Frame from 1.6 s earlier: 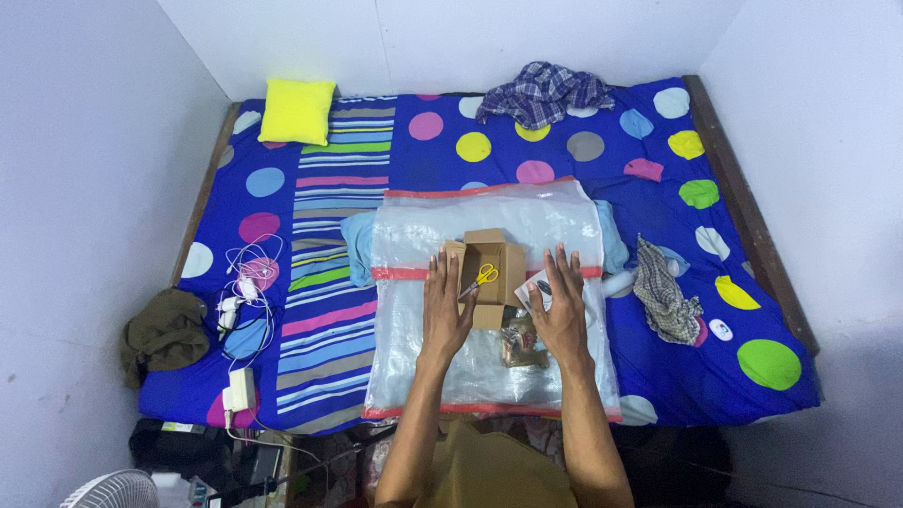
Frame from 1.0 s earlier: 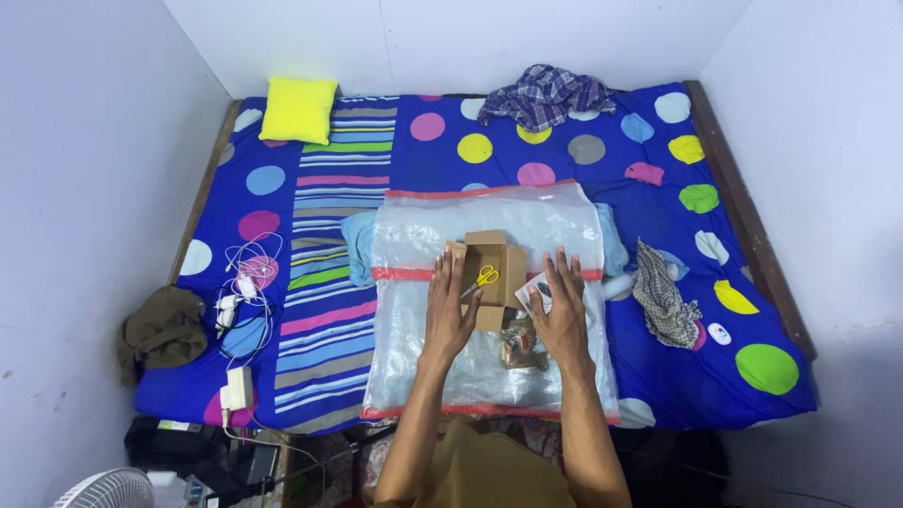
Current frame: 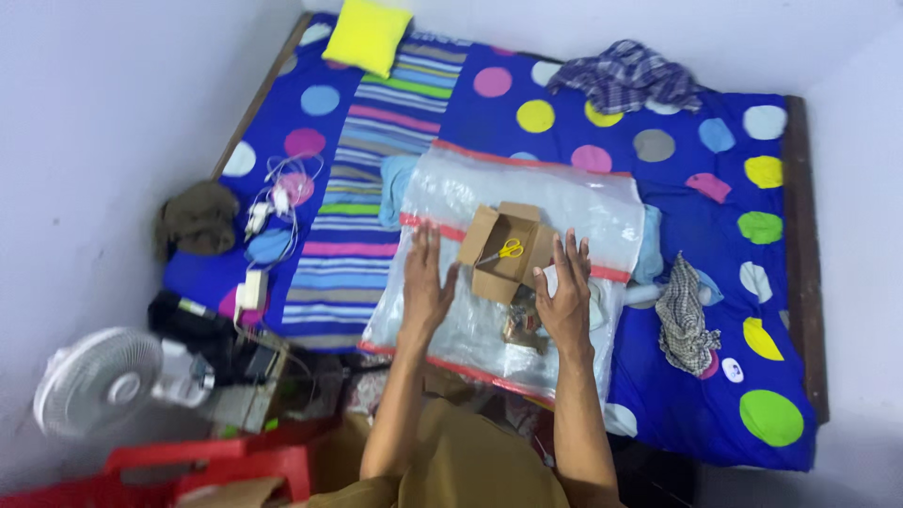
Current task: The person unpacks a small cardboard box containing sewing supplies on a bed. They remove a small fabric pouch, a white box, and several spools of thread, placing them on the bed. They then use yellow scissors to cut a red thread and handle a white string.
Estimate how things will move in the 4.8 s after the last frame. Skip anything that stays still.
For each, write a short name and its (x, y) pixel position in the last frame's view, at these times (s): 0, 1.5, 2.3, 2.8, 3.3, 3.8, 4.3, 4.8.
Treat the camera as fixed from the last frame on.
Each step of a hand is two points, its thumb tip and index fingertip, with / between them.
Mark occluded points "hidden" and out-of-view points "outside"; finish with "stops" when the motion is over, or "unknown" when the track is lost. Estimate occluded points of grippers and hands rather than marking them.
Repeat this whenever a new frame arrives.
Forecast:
small white product box: (547, 281) (550, 300) (553, 296) (553, 285) (551, 277) stops
translucent tan zipper pouch: (525, 325) (525, 325) (525, 325) (525, 325) (514, 311) (503, 293) (502, 247) (508, 242)
black smartphone: hidden hidden (396, 390) (377, 360) (408, 297) (430, 301) (485, 278) (487, 267)
left hand: (456, 264)/(432, 224) (429, 390)/(419, 387) (407, 422)/(386, 366) (389, 397)/(359, 345) (429, 324)/(391, 284) (430, 332)/(420, 278) (480, 310)/(481, 242) (477, 300)/(473, 239)
right hand: (538, 271)/(557, 237) (570, 292)/(572, 277) (558, 293)/(561, 279) (554, 279)/(554, 269) (494, 312)/(537, 307) (495, 289)/(507, 292) (502, 269)/(501, 242) (517, 261)/(516, 245)

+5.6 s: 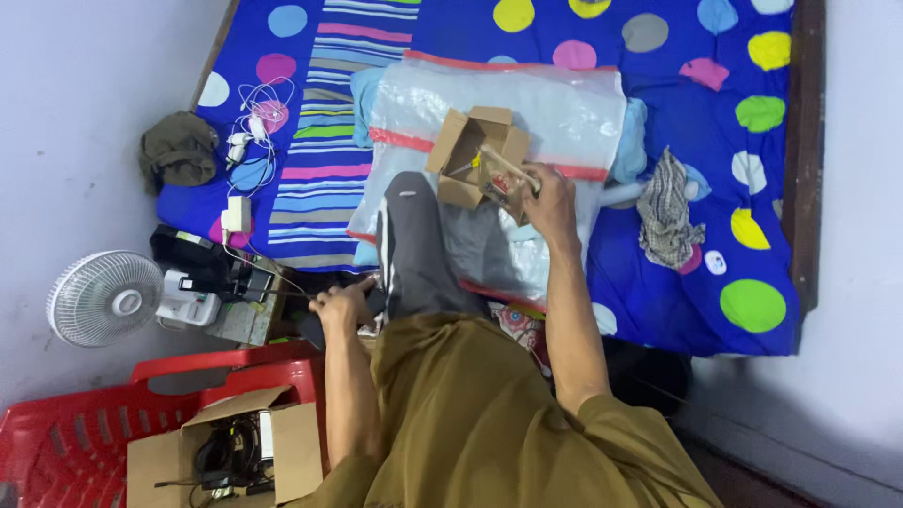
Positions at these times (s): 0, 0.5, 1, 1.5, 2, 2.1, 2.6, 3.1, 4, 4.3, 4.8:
translucent tan zipper pouch: (505, 183) (546, 191) (534, 193) (525, 188) (507, 136) (490, 130) (404, 82) (395, 80) (402, 101) (395, 98) (388, 108)
black smartphone: (346, 310) (371, 259) hidden hidden hidden hidden hidden hidden hidden hidden hidden
left hand: (375, 328)/(371, 281) (429, 269)/(430, 255) (424, 245)/(409, 231) (426, 256)/(423, 250) (485, 206)/(469, 142) (505, 204)/(488, 110) (423, 146)/(405, 98) (418, 140)/(395, 88) (392, 141)/(385, 116) (372, 135)/(373, 108) (370, 139)/(372, 122)
right hand: (524, 187)/(523, 169) (562, 193)/(566, 180) (554, 194)/(556, 178) (545, 183)/(546, 169) (533, 150)/(544, 137) (517, 140)/(530, 128) (428, 140)/(439, 111) (422, 125)/(429, 102) (446, 72)/(448, 65) (438, 58)/(442, 52) (433, 78)/(433, 76)

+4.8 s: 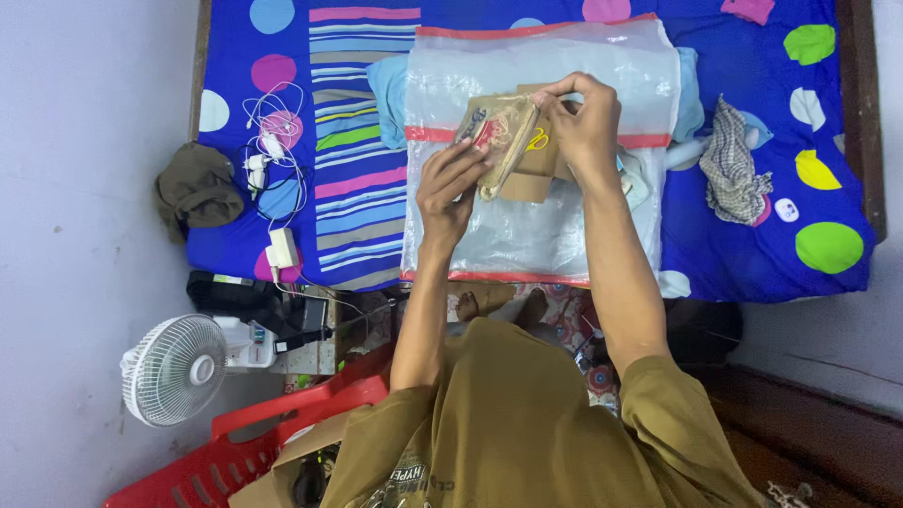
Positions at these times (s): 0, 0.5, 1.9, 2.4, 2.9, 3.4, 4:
yellow-handled scissors: (535, 141) hidden hidden hidden hidden (530, 126) (643, 159)
translucent tan zipper pouch: (501, 138) (557, 135) (546, 130) (537, 112) (463, 165) (432, 214) (510, 176)
left hand: (482, 175)/(490, 159) (565, 114)/(578, 93) (504, 81)/(508, 77) (510, 74)/(501, 58) (471, 157)/(433, 155) (421, 209)/(432, 213) (504, 156)/(514, 162)
right hand: (542, 92)/(544, 90) (589, 123)/(579, 114) (593, 139)/(598, 132) (564, 119)/(569, 114) (521, 130)/(516, 134) (508, 160)/(508, 162) (636, 159)/(643, 143)

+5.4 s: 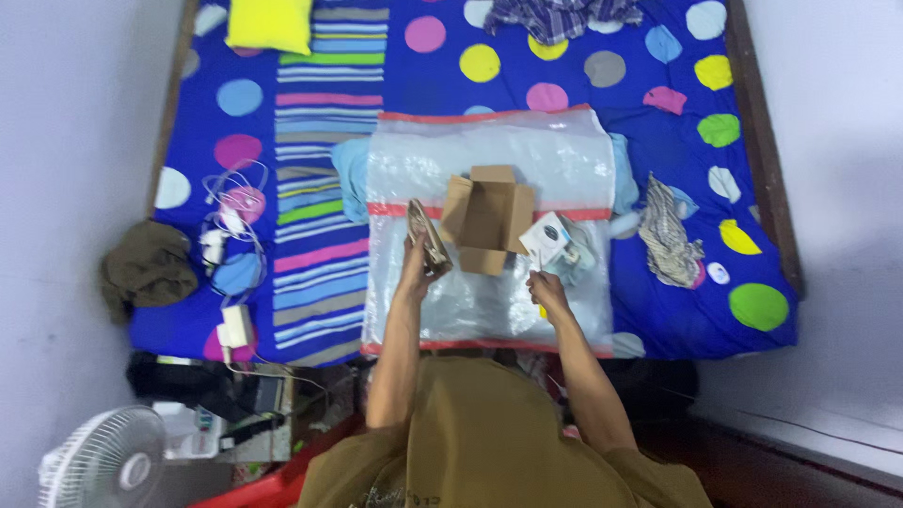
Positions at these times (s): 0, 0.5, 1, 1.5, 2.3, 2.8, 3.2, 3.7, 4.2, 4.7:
small open cardboard box: (487, 217) (487, 217) (453, 205) (446, 210) stops
yellow-handled scissors: (542, 292) (513, 259) (473, 273) (502, 272) (554, 267) (558, 276) (561, 283) (550, 289) stops
small white product box: (546, 237) (546, 237) (546, 237) (517, 224) (532, 209) (506, 242) (506, 242) (506, 242) (505, 243) (488, 213)
translucent tan zipper pouch: (427, 238) (405, 245) (374, 274) (388, 263) (393, 266) (397, 267) (396, 266) (383, 273) (386, 273) (382, 250)
left hand: (423, 232)/(417, 228) (415, 251)/(383, 241) (379, 281)/(356, 266) (391, 269)/(373, 254) (399, 273)/(378, 258) (400, 275)/(379, 259) (401, 273)/(378, 259) (394, 281)/(366, 279) (394, 270)/(372, 266) (409, 231)/(421, 216)
right hand: (526, 261)/(522, 277) (494, 248)/(508, 257) (460, 235)/(469, 233) (512, 215)/(501, 232) (535, 217)/(541, 220) (552, 255)/(561, 260) (560, 239)/(567, 243) (499, 247)/(519, 244) (507, 226)/(510, 236) (487, 248)/(497, 242)

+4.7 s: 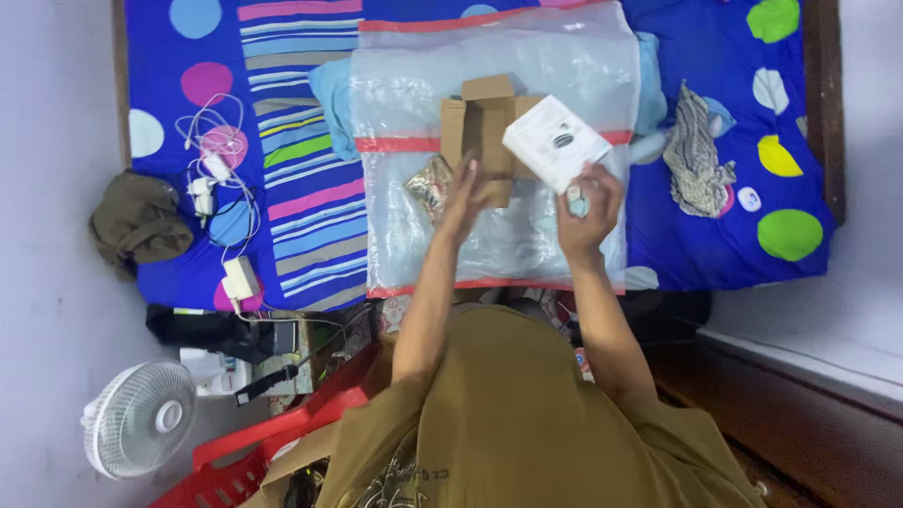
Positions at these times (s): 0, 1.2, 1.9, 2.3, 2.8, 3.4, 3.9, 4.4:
small open cardboard box: (487, 138) (487, 138) (487, 138) (487, 138) (487, 138) (487, 138) (487, 138) (494, 114)
small white product box: (556, 143) (438, 169) (448, 206) (442, 194) (399, 186) (361, 179) (342, 185) (343, 197)
crumpled white tissue: hidden hidden hidden (451, 201) (475, 210) (460, 182) (468, 181) (493, 157)
left hand: (464, 169)/(471, 149) (388, 180)/(424, 172) (443, 251)/(428, 170) (450, 219)/(420, 163) (418, 206)/(365, 161) (394, 206)/(321, 178) (384, 205)/(321, 197) (381, 212)/(322, 211)
right hand: (559, 186)/(576, 181) (458, 175)/(481, 167) (484, 227)/(477, 216) (451, 215)/(448, 195) (508, 181)/(523, 179) (472, 178)/(474, 154) (477, 193)/(496, 153) (498, 165)/(503, 146)

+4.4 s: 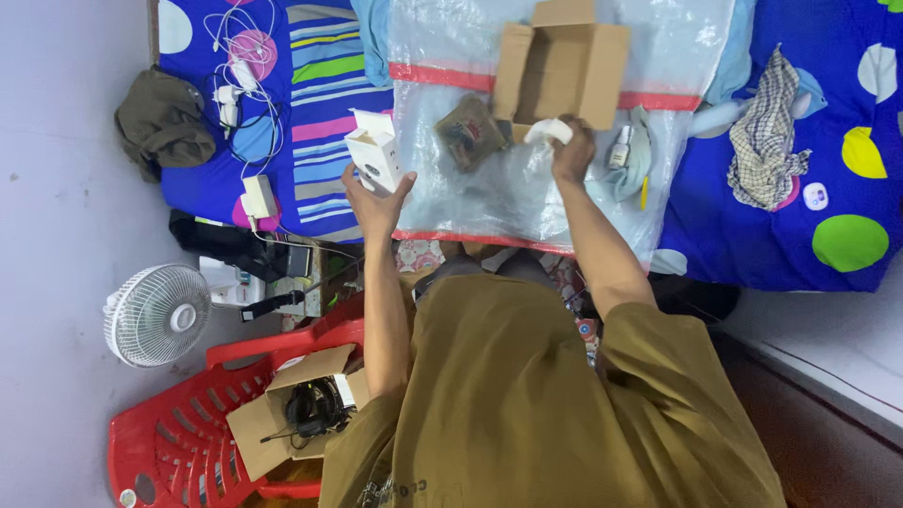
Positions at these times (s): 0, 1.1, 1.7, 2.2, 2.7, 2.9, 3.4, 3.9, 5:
small open cardboard box: (559, 75) (595, 90) (595, 90) (579, 77) (606, 44) (619, 62) (593, 92) stops
small white product box: (375, 152) (454, 56) stops
translucent tan zipper pouch: (471, 133) (498, 134) (444, 131) (393, 129) (402, 125) (413, 130) (454, 153) (453, 153) (464, 151)
crumpled white tissue: (547, 135) (593, 173) (542, 169) (494, 171) stops
left hand: (413, 176)/(352, 162) (501, 151)/(481, 107) (427, 152)/(411, 155) (382, 161)/(368, 169) (392, 159)/(376, 167) (393, 162)/(377, 168) (420, 166)/(401, 169) (398, 155)/(447, 133) (434, 162)/(461, 157)
right hand: (550, 138)/(560, 118) (607, 175)/(603, 170) (546, 161)/(552, 151) (544, 145)/(556, 110) (598, 107)/(593, 101) (609, 118)/(608, 104) (502, 179)/(501, 170) (467, 191)/(477, 152) (459, 169)/(470, 157)

